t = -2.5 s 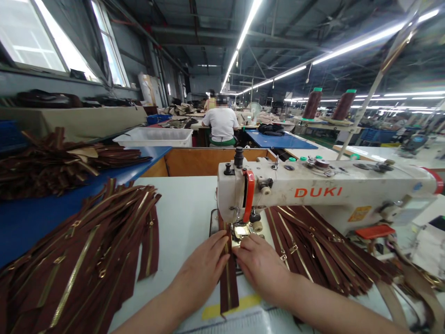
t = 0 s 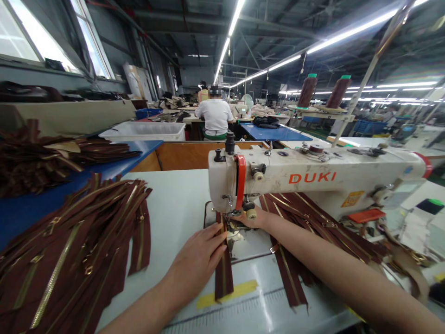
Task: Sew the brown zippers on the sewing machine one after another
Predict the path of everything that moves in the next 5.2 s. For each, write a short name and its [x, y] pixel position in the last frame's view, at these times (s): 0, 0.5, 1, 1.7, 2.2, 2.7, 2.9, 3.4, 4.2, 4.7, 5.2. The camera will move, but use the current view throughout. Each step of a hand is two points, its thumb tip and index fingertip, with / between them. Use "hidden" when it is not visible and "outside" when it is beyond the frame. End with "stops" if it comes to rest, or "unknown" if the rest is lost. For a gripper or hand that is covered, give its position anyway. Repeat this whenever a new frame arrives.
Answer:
brown zipper with gold teeth: [223, 254] [225, 251] [228, 250] [229, 248] [230, 251] [229, 251] [229, 250] [227, 243] stops
left hand: [223, 244]/[229, 235] [225, 244]/[229, 233] [226, 245]/[231, 232] [227, 249]/[232, 234] [227, 251]/[231, 235] [227, 252]/[233, 238] [227, 252]/[233, 238] [231, 288]/[237, 265] [227, 303]/[241, 287] [225, 296]/[238, 273] [228, 294]/[244, 285]
right hand: [222, 218]/[221, 218] [225, 213]/[222, 215] [228, 211]/[225, 214] [226, 212]/[223, 215] [240, 250]/[231, 250] [236, 252]/[231, 252] [236, 252]/[231, 253] [246, 277]/[240, 281] [244, 293]/[240, 295] [246, 300]/[241, 297] [248, 297]/[242, 296]

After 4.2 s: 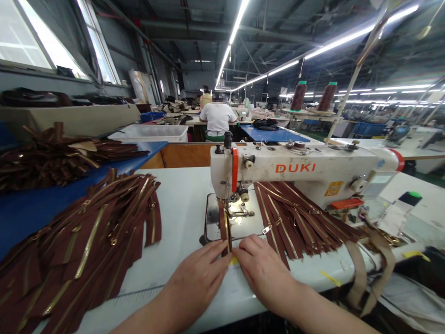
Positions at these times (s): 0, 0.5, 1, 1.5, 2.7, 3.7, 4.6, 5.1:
brown zipper with gold teeth: [225, 225] [225, 223] [225, 223] [226, 223] [224, 223] [225, 214] [225, 207] [225, 208]
left hand: [224, 265]/[236, 256] [222, 260]/[233, 245] [224, 259]/[238, 254] [223, 259]/[239, 253] [222, 262]/[240, 252] [225, 238]/[234, 234] [223, 227]/[227, 217] [224, 222]/[227, 214]
right hand: [238, 261]/[235, 263] [240, 268]/[236, 265] [241, 264]/[237, 264] [242, 263]/[235, 264] [230, 238]/[234, 240] [231, 227]/[233, 229] [233, 222]/[232, 224] [233, 221]/[233, 224]

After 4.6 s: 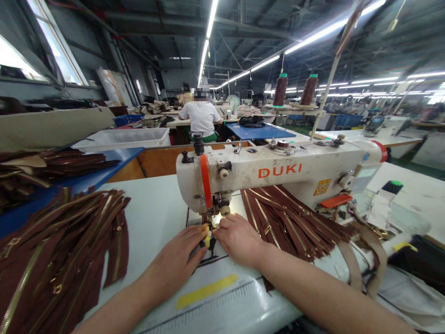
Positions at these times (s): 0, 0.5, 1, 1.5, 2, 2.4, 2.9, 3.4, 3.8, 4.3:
brown zipper with gold teeth: [207, 221] [207, 222] [188, 243] [187, 230] outside [165, 285] [143, 290] [139, 294] stops
left hand: [205, 246]/[211, 232] [207, 240]/[210, 229] [176, 287]/[189, 280] [190, 264]/[197, 269] outside [125, 314]/[160, 274] [192, 265]/[203, 267] [194, 260]/[204, 262] [194, 261]/[204, 263] [190, 264]/[205, 258]
right hand: [217, 237]/[217, 239] [218, 237]/[218, 240] [218, 254]/[221, 257] [248, 308]/[236, 301] [231, 281]/[235, 277] [192, 248]/[196, 252] [214, 240]/[207, 241] [214, 252]/[211, 253] [215, 248]/[212, 255] [218, 245]/[217, 251]

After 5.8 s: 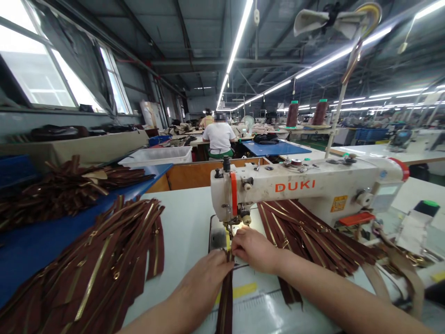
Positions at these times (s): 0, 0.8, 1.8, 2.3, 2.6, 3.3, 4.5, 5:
brown zipper with gold teeth: [226, 297] [230, 287] [235, 287] [235, 291] [235, 292] [235, 290] [234, 286] [234, 284]
left hand: [225, 274]/[237, 274] [213, 276]/[235, 263] [223, 256]/[236, 245] [226, 253]/[236, 243] [223, 253]/[235, 244] [224, 252]/[234, 245] [228, 249]/[235, 249] [228, 248]/[235, 249]

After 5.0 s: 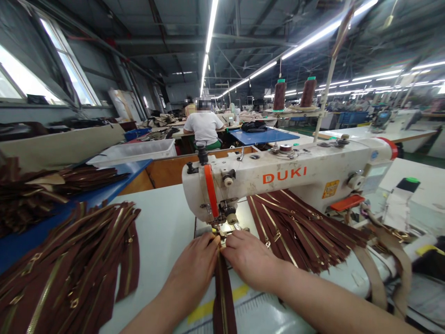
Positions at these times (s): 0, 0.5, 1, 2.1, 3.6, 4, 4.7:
left hand: [214, 251]/[222, 250] [215, 248]/[223, 248] [213, 252]/[223, 247] outside/[241, 316] unknown
right hand: [226, 259]/[227, 260] [226, 258]/[228, 260] [227, 259]/[226, 259] [242, 291]/[234, 301] [238, 305]/[233, 300] [240, 303]/[234, 293] [240, 302]/[238, 298]

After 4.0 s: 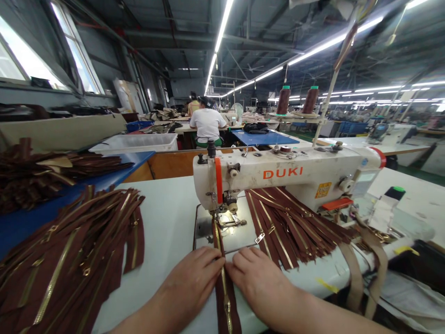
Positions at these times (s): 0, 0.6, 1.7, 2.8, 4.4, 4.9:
brown zipper with gold teeth: [222, 274] [223, 276] [221, 270] [217, 264] hidden hidden
left hand: [215, 271]/[227, 272] [217, 271]/[228, 270] [214, 257]/[225, 253] [219, 248]/[222, 236] unknown
right hand: [234, 283]/[229, 274] [234, 282]/[232, 278] [231, 263]/[228, 262] [225, 238]/[222, 239] [210, 288]/[206, 267] [208, 293]/[205, 268]

